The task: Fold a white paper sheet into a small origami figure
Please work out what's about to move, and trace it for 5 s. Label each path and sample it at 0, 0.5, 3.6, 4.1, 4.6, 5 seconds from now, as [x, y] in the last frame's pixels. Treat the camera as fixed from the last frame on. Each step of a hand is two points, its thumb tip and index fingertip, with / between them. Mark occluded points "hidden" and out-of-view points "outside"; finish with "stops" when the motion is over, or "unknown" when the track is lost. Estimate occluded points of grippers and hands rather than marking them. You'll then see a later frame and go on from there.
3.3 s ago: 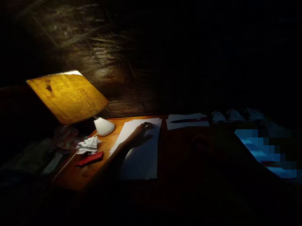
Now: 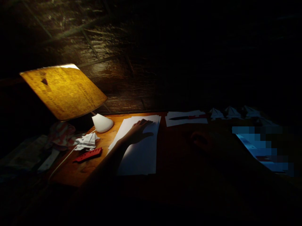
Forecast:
white paper sheet: [139, 146] [142, 147] [198, 157] [196, 160] [190, 154] [189, 157]
left hand: [153, 134]/[153, 122] [155, 134]/[155, 122] [168, 134]/[169, 126] [165, 129]/[163, 129] [163, 128]/[159, 128] [162, 127]/[158, 128]
right hand: [195, 141]/[191, 140] [195, 140]/[190, 140] [208, 122]/[202, 127] [201, 124]/[202, 131] unknown

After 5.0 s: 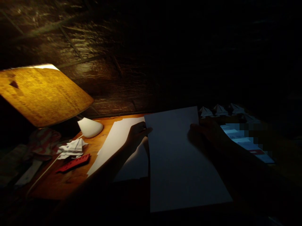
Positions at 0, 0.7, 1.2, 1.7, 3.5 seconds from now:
white paper sheet: [179, 157] [181, 158] [183, 159] [185, 157] [188, 175]
left hand: [153, 129]/[150, 129] [154, 129]/[151, 131] [154, 128]/[152, 130] [153, 129]/[151, 128] [169, 165]/[173, 136]
right hand: [190, 125]/[194, 130] [191, 125]/[193, 127] [192, 125]/[195, 128] [194, 122]/[199, 127] [180, 157]/[170, 147]

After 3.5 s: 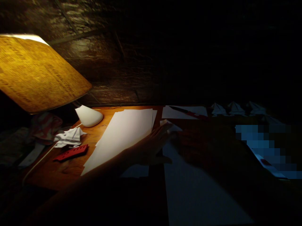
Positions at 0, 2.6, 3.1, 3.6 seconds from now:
white paper sheet: [193, 179] [190, 174] stops
left hand: [172, 165]/[179, 135] [167, 176]/[175, 146] [167, 174]/[175, 148] [166, 175]/[174, 150]

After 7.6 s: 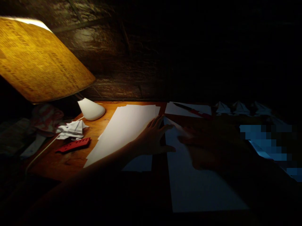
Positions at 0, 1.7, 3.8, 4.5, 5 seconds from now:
left hand: [175, 153]/[173, 127] [176, 161]/[183, 132] [175, 163]/[186, 140] stops
right hand: [195, 166]/[182, 140] [195, 167]/[184, 139] [219, 174]/[205, 150] [243, 186]/[230, 156] [240, 181]/[231, 157]

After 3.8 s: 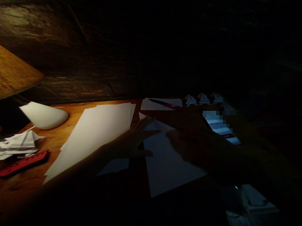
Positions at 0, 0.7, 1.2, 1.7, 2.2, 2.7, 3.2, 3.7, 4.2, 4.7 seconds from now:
left hand: [152, 156]/[161, 133] [153, 156]/[162, 132] [153, 155]/[162, 133] [152, 155]/[162, 134] [151, 153]/[164, 150] [161, 191]/[167, 154] [169, 194]/[166, 157] [165, 192]/[165, 158] [160, 189]/[166, 160] [158, 184]/[166, 164]
right hand: [188, 156]/[176, 138] [205, 160]/[195, 140] [204, 157]/[197, 140] [204, 157]/[193, 139] [204, 158]/[189, 146] unknown

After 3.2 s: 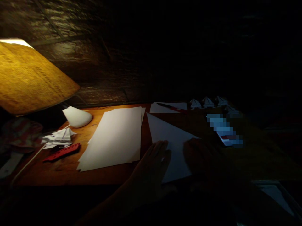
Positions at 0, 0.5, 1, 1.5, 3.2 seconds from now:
white paper sheet: [174, 151] [173, 149] [174, 149] [174, 149] [172, 143]
left hand: [174, 186]/[172, 153] [170, 182]/[171, 154] [166, 180]/[171, 155] [164, 175]/[171, 158] [153, 159]/[164, 153]
right hand: [189, 181]/[186, 143] [189, 180]/[188, 145] [189, 181]/[188, 146] [191, 177]/[188, 145] [200, 155]/[196, 144]

